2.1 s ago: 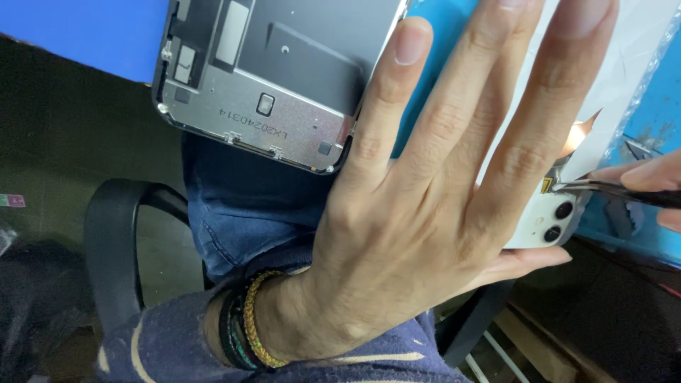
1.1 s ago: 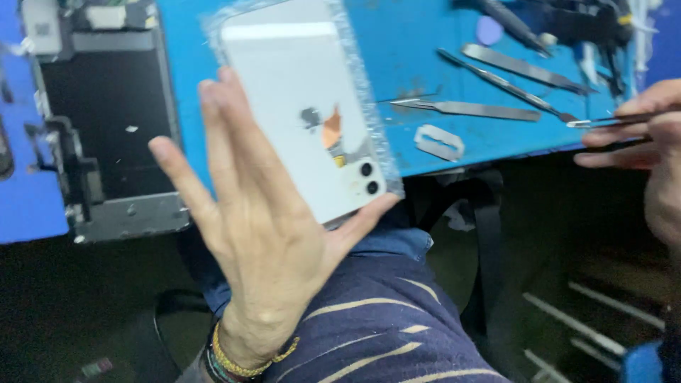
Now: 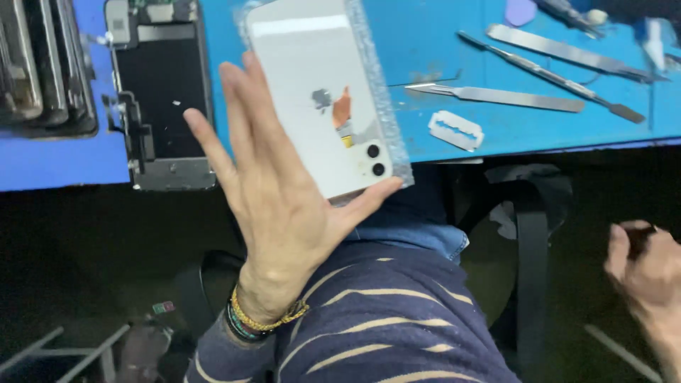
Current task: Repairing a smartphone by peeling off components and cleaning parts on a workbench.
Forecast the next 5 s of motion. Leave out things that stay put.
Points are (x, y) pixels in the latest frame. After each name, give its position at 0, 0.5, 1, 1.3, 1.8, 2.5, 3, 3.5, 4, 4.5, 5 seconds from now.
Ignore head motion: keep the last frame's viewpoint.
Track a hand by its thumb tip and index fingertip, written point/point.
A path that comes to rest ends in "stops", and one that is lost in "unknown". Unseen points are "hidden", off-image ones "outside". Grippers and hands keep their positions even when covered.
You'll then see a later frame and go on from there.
double-edge razor blade: (456, 131) (456, 131) (456, 131) (465, 109) (488, 117) (483, 130) (404, 120) (460, 106) (390, 114) (412, 109) (395, 107)
left hand: (398, 183)/(235, 82) (378, 160)/(235, 62) (369, 144)/(241, 57) (375, 150)/(238, 57) (365, 154)/(238, 57) (366, 145)/(238, 59) (367, 149)/(242, 53) (344, 142)/(233, 55) (340, 141)/(238, 56) (334, 136)/(233, 52) (335, 139)/(236, 52)

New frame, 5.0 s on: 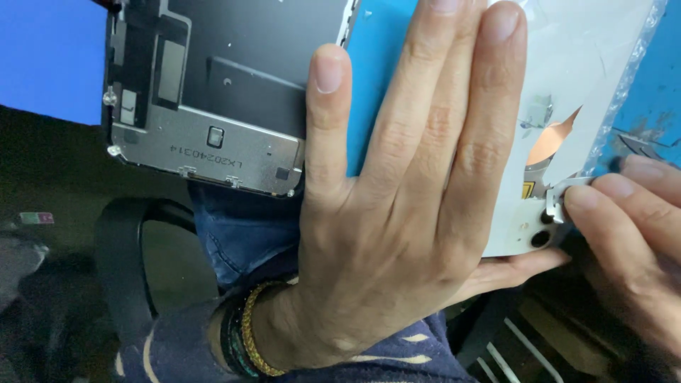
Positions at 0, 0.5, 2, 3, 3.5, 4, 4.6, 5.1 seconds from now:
double-edge razor blade: (564, 199) (560, 197) (559, 200) (621, 202) (656, 222) (592, 206) (582, 201) (589, 208)
left hand: (528, 259)/(483, 49) (525, 258)/(476, 57) (577, 235)/(469, 54) (578, 248)/(500, 50) (594, 288)/(519, 62) (578, 294)/(519, 72) unknown
right hand: (584, 239)/(589, 200) (577, 239)/(578, 201) (558, 238)/(573, 209) (622, 242)/(624, 218) (661, 272)/outside (670, 271)/(627, 211) (669, 254)/(623, 200) (629, 232)/(645, 203)

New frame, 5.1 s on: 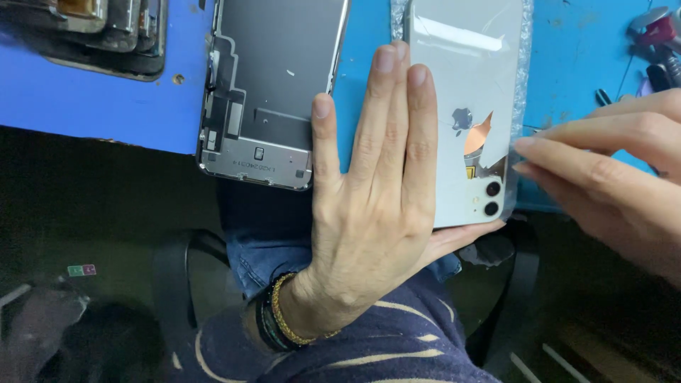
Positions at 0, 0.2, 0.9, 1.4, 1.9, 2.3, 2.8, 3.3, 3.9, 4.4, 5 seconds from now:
double-edge razor blade: (493, 160) (498, 162) (489, 165) (497, 158) (504, 151) (510, 145) (515, 149) (508, 145) (508, 146) (506, 150) (504, 154)
left hand: (506, 222)/(407, 77) (498, 225)/(406, 78) (495, 224)/(404, 80) (507, 216)/(404, 77) (500, 225)/(403, 85) (506, 222)/(404, 80) (511, 223)/(408, 83) (507, 219)/(404, 79) (504, 200)/(404, 68) (500, 194)/(401, 68) (494, 192)/(397, 68)
right hand: (530, 174)/(518, 146) (527, 176)/(501, 151) (541, 180)/(498, 154) (543, 189)/(474, 152) (539, 183)/(494, 154) (552, 173)/(530, 138) (515, 169)/(531, 141) (519, 162)/(525, 136) (526, 157)/(520, 141) (528, 160)/(518, 145) (525, 164)/(515, 150)

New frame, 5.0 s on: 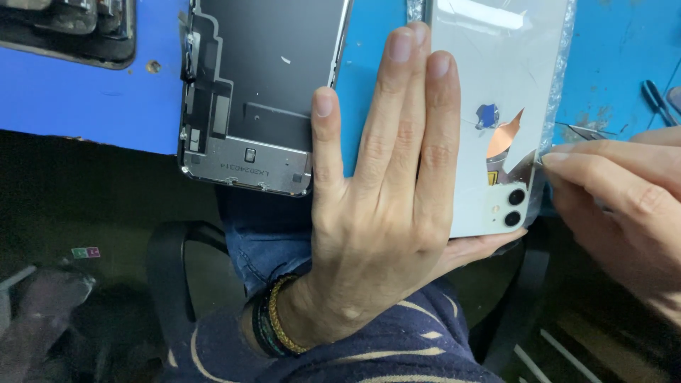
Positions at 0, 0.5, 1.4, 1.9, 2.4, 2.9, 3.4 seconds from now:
left hand: (530, 209)/(430, 63) (529, 206)/(433, 62) (523, 210)/(432, 61) (515, 206)/(425, 64) (513, 198)/(411, 64) (497, 185)/(424, 52) (449, 211)/outside
right hand: (560, 173)/(556, 160) (563, 180)/(558, 165) (565, 188)/(569, 159) (564, 170)/(547, 141) (534, 169)/(547, 151) (530, 139)/(538, 126) (524, 148)/(541, 131)

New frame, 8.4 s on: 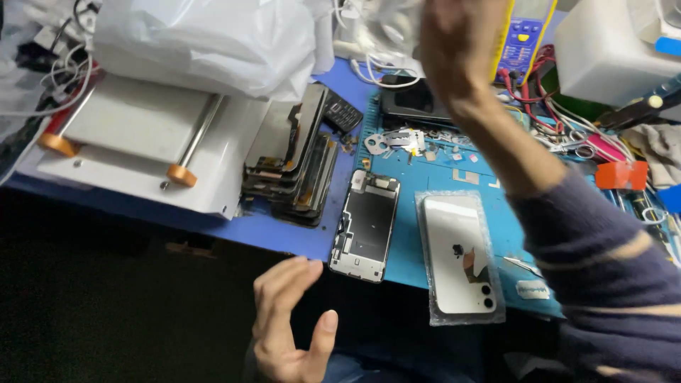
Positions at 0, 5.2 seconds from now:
left hand: (331, 311)/(311, 270) (512, 355)/(510, 326)

